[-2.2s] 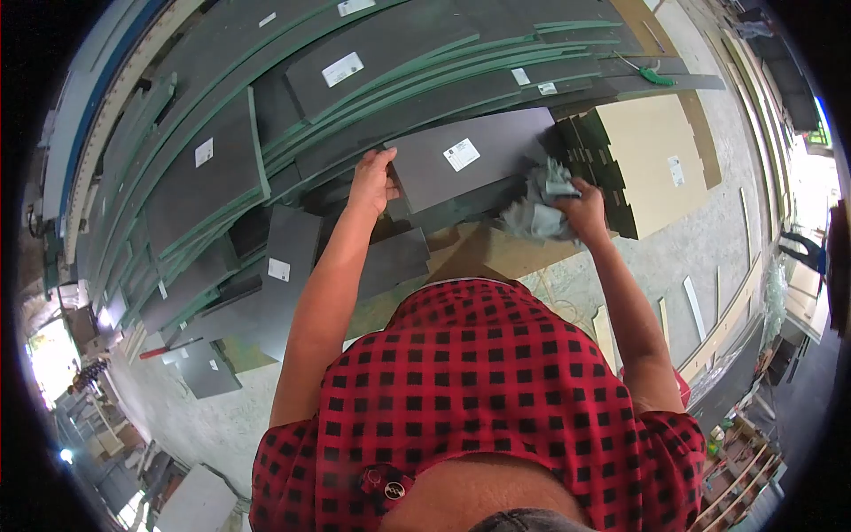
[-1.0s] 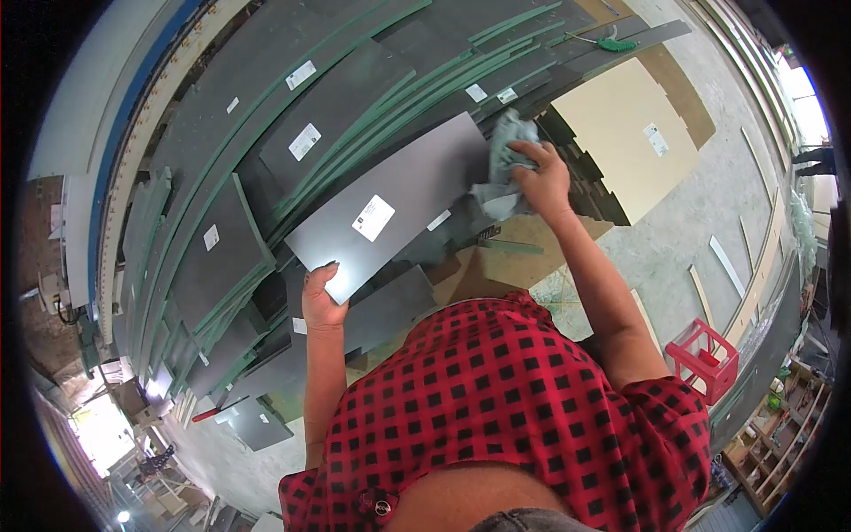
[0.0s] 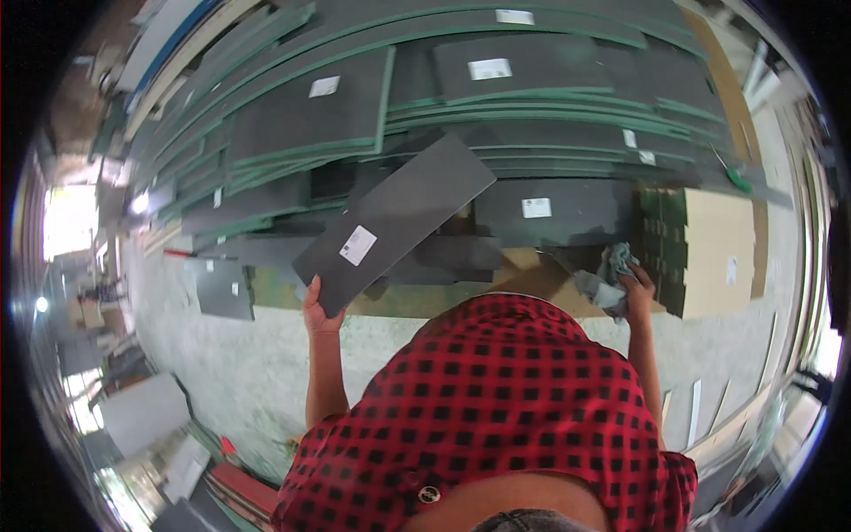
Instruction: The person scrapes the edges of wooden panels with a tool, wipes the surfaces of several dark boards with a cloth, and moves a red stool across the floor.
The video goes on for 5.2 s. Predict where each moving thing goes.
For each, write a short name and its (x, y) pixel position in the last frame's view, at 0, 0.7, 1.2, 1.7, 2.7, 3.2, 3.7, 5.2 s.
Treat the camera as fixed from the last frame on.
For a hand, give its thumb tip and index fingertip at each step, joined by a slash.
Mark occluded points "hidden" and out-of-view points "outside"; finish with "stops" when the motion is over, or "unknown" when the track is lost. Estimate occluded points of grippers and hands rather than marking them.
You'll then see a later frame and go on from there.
dark grey rectangular panel with label: (392, 219) (365, 230) (362, 228) (365, 220) stops
dark grey rectangular panel with label: (556, 213) (556, 213) (556, 213) (551, 212) (561, 193) (518, 164) (547, 192) (588, 230)
light blue-grey cloth: (606, 282) (612, 269) (612, 292) (597, 274) (603, 268) (553, 207) (577, 192) (581, 271)
left hand: (315, 278)/(323, 265) (311, 286)/(315, 285) (359, 250)/(345, 243) (493, 228)/(479, 215) (495, 206)/(493, 193) (510, 209)/(516, 194) (512, 220)/(516, 207) (497, 230)/(487, 201)
right hand: (623, 279)/(626, 262) (625, 264)/(625, 244) (622, 288)/(627, 268) (611, 257)/(632, 237) (620, 244)/(625, 235) (586, 215)/(594, 163) (594, 176)/(593, 158) (589, 282)/(612, 233)

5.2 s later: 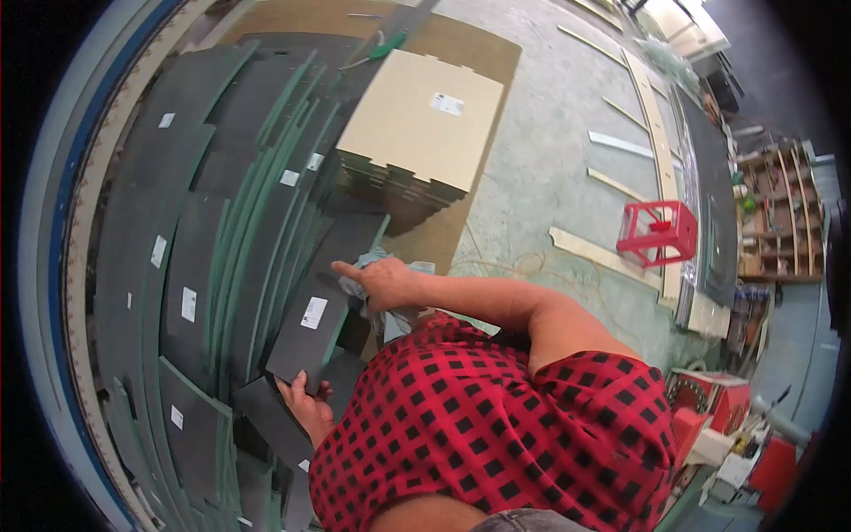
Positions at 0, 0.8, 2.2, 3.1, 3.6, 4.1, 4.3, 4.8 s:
light blue-grey cloth: (379, 290) (313, 225) (326, 218) stops
red plastic stool: (657, 233) (657, 233) (657, 233) (684, 223) (680, 225) (627, 272) (562, 338) (465, 421)
left hand: (299, 376)/(281, 366) (308, 351)/(293, 353) (412, 465)/(393, 467) (624, 446)/(605, 456) (629, 419)/(614, 435) (595, 437)/(586, 444) (590, 452)/(584, 457) (618, 437)/(616, 440)
right hand: (376, 304)/(338, 264) (324, 237)/(315, 194) (638, 288)/(639, 285) (681, 223)/(682, 224) (674, 224)/(681, 209) (627, 274)/(626, 240) (570, 341)/(555, 310) (475, 434)/(444, 420)

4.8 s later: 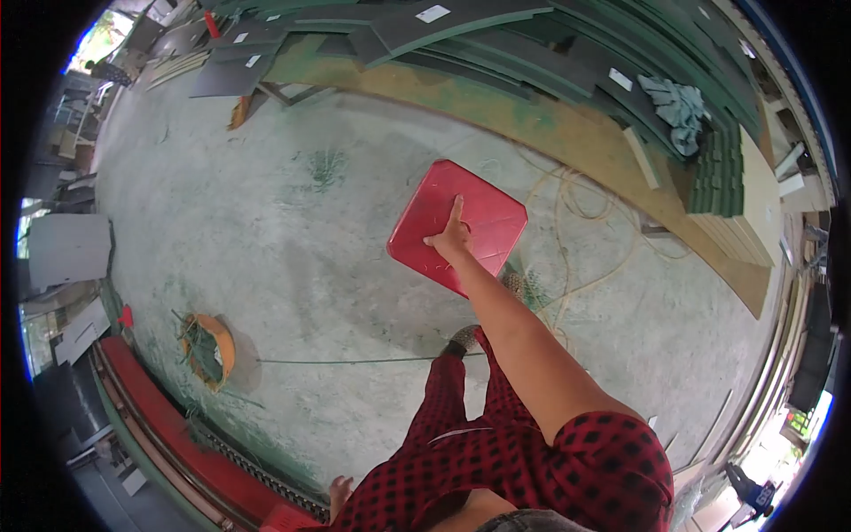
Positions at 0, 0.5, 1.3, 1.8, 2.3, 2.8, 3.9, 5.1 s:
red plastic stool: (456, 227) (443, 232) (434, 243) (432, 243) (432, 243) (432, 243) hidden hidden
left hand: (349, 472)/(340, 468) (398, 387)/(387, 382) (430, 269)/(419, 271) (368, 274)/(345, 292) (325, 295)/(321, 320) (371, 365)/(364, 383) (502, 93)/(499, 98) (566, 96)/(561, 100)
right hand: (427, 242)/(465, 196) (486, 259)/(486, 233) (607, 376)/(612, 369) (615, 345)/(618, 336) (619, 355)/(623, 347) (651, 322)/(653, 317) (592, 150)/(577, 166) (620, 168)/(616, 169)

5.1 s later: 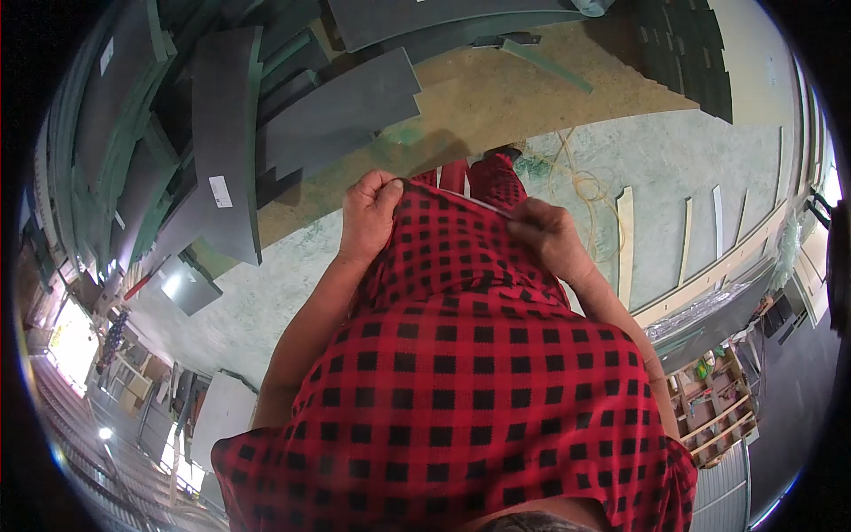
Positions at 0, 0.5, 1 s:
left hand: (398, 183)/(398, 192) (389, 235)/(383, 250) (407, 227)/(404, 205)
right hand: (514, 228)/(512, 226) (498, 239)/(500, 232) (505, 205)/(514, 184)

